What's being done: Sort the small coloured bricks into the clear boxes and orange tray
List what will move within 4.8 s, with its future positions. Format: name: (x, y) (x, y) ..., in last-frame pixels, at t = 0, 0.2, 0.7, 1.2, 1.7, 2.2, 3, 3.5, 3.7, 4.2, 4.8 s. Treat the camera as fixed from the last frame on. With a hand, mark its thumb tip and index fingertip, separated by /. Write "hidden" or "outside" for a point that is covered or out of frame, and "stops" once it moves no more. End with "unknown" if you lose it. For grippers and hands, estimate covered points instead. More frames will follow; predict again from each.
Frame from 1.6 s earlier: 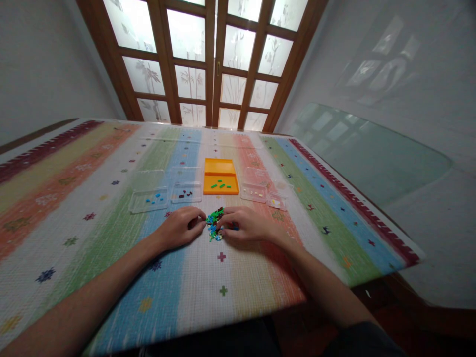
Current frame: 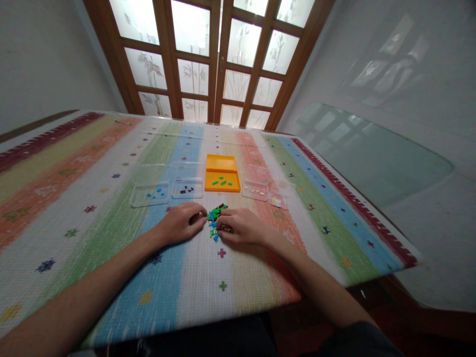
small cream brick: hidden (218, 229) (255, 199) (279, 198) hidden hidden hidden hidden hidden hidden hidden
small cream brick: hidden hidden hidden hidden hidden hidden hidden hidden hidden (214, 235) (252, 196)
right hand: (219, 232)/(219, 231) (220, 232)/(220, 232) (257, 200)/(255, 203) (280, 199)/(278, 202) (262, 196)/(258, 198) (219, 233)/(213, 238) (217, 235)/(210, 237) (218, 235)/(213, 236) (217, 235)/(214, 236) (218, 238)/(216, 239) (255, 198)/(254, 199)

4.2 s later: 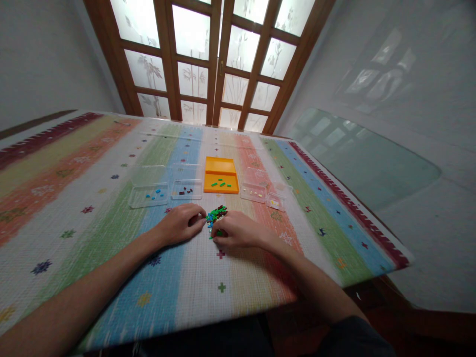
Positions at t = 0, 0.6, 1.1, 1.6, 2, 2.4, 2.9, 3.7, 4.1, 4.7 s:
small cream brick: (213, 237) (250, 198) (279, 199) (276, 196) hidden hidden hidden hidden hidden hidden
small blue brick: hidden hidden hidden hidden hidden hidden hidden hidden (221, 226) (164, 176)
left hand: (203, 221)/(204, 221) (203, 221)/(204, 221) (204, 220)/(204, 221) (203, 221)/(204, 221) (204, 221)/(204, 221) (202, 220)/(205, 221) (205, 221)/(206, 219) (212, 226)/(216, 219) (215, 230)/(221, 223) (162, 178)/(158, 175)
right hand: (217, 239)/(214, 240) (254, 200)/(252, 201) (281, 201)/(279, 202) (279, 198)/(275, 199) (258, 204)/(254, 207) (238, 223)/(231, 223) (242, 223)/(235, 223) (229, 227)/(226, 227) (219, 229)/(218, 228) (233, 211)/(230, 214)

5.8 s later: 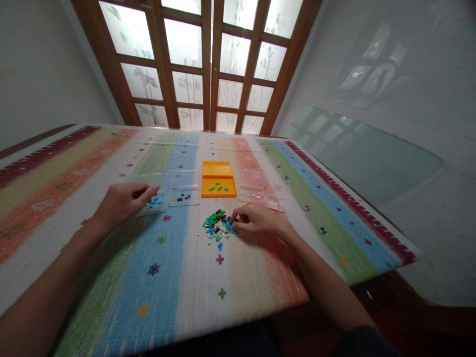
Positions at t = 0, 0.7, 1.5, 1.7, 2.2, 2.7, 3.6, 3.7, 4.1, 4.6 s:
small blue brick: hidden (217, 227) (150, 189) (145, 197) (140, 204) stops
dark brown brick: hidden hidden hidden hidden hidden hidden (201, 202) (194, 192) stops
left hand: (157, 190)/(152, 201) (215, 231)/(217, 229) (150, 191)/(147, 190) (143, 198)/(141, 198) (138, 197)/(136, 195) (190, 213)/(193, 211) (197, 206)/(201, 203) (191, 195)/(193, 193) (190, 193)/(192, 193) (190, 189)/(191, 189)
right hand: (235, 225)/(232, 225) (228, 226)/(225, 227) (229, 214)/(225, 213) (233, 213)/(230, 215) (236, 214)/(232, 215) (240, 223)/(233, 222) (226, 215)/(222, 207) (229, 212)/(224, 204) (229, 216)/(223, 216) (231, 215)/(225, 217)

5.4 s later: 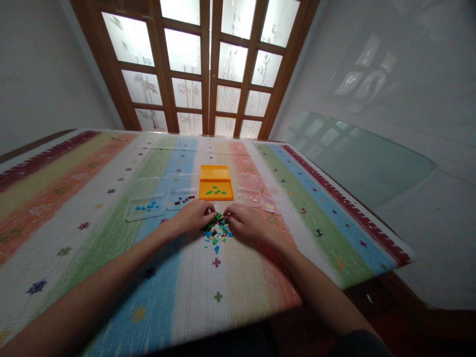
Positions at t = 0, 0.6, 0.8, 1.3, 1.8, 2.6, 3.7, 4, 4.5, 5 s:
dark brown brick: (214, 211) (193, 192) (184, 190) (191, 200) stops
green brick: hidden hidden hidden hidden hidden hidden hidden (211, 218) (209, 213) (217, 193)
left hand: (215, 215)/(214, 220) (192, 194)/(189, 196) (183, 193)/(180, 193) (191, 199)/(192, 201) (184, 197)/(186, 196) (189, 201)/(193, 198) (201, 219)/(202, 221) (202, 227)/(206, 228) stops
right hand: (231, 219)/(224, 221) (227, 218)/(224, 219) (227, 216)/(224, 217) (230, 215)/(226, 216) (227, 217)/(223, 219) (225, 218)/(220, 219) (218, 220)/(212, 220) (215, 223)/(210, 224) (213, 213)/(209, 215) (222, 192)/(219, 193)

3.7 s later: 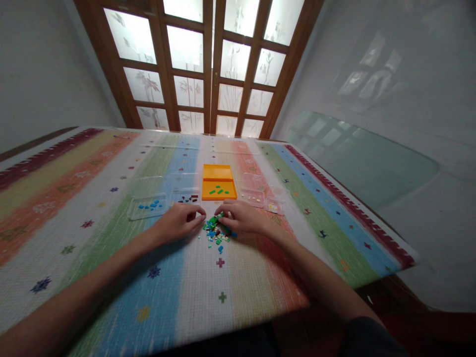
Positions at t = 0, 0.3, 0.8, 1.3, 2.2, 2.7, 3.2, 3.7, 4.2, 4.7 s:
green brick: hidden (214, 218) (213, 212) (221, 192) stops
small green brick: hidden hidden hidden hidden hidden (212, 219) (228, 185) stops
right hand: (221, 220)/(215, 219) (218, 222)/(213, 223) (216, 213)/(212, 215) (225, 192)/(222, 192) (217, 221)/(207, 224) (216, 221)/(212, 222) (229, 188)/(228, 189) (236, 183)/(233, 184) (235, 227)/(228, 228) (234, 228)/(231, 229)

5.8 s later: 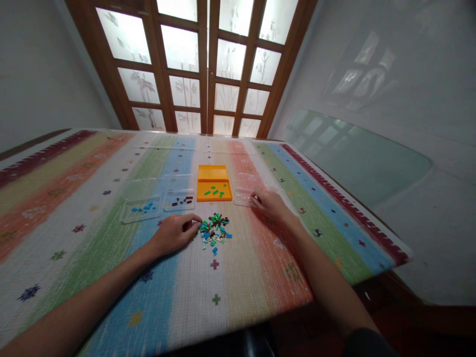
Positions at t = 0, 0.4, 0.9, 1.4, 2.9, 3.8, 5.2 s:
small white brick: hidden hidden hidden (217, 236) (238, 202) hidden hidden
left hand: (199, 225)/(200, 226) (199, 226)/(200, 226) (198, 227)/(201, 228) (196, 229)/(201, 229) (197, 230)/(201, 229) (204, 240)/(208, 239) (202, 234)/(206, 232)
right hand: (253, 200)/(251, 201) (243, 205)/(240, 207) (221, 244)/(219, 244) (221, 242)/(217, 243) (240, 204)/(238, 206) (218, 238)/(211, 241) (211, 234)/(208, 235)

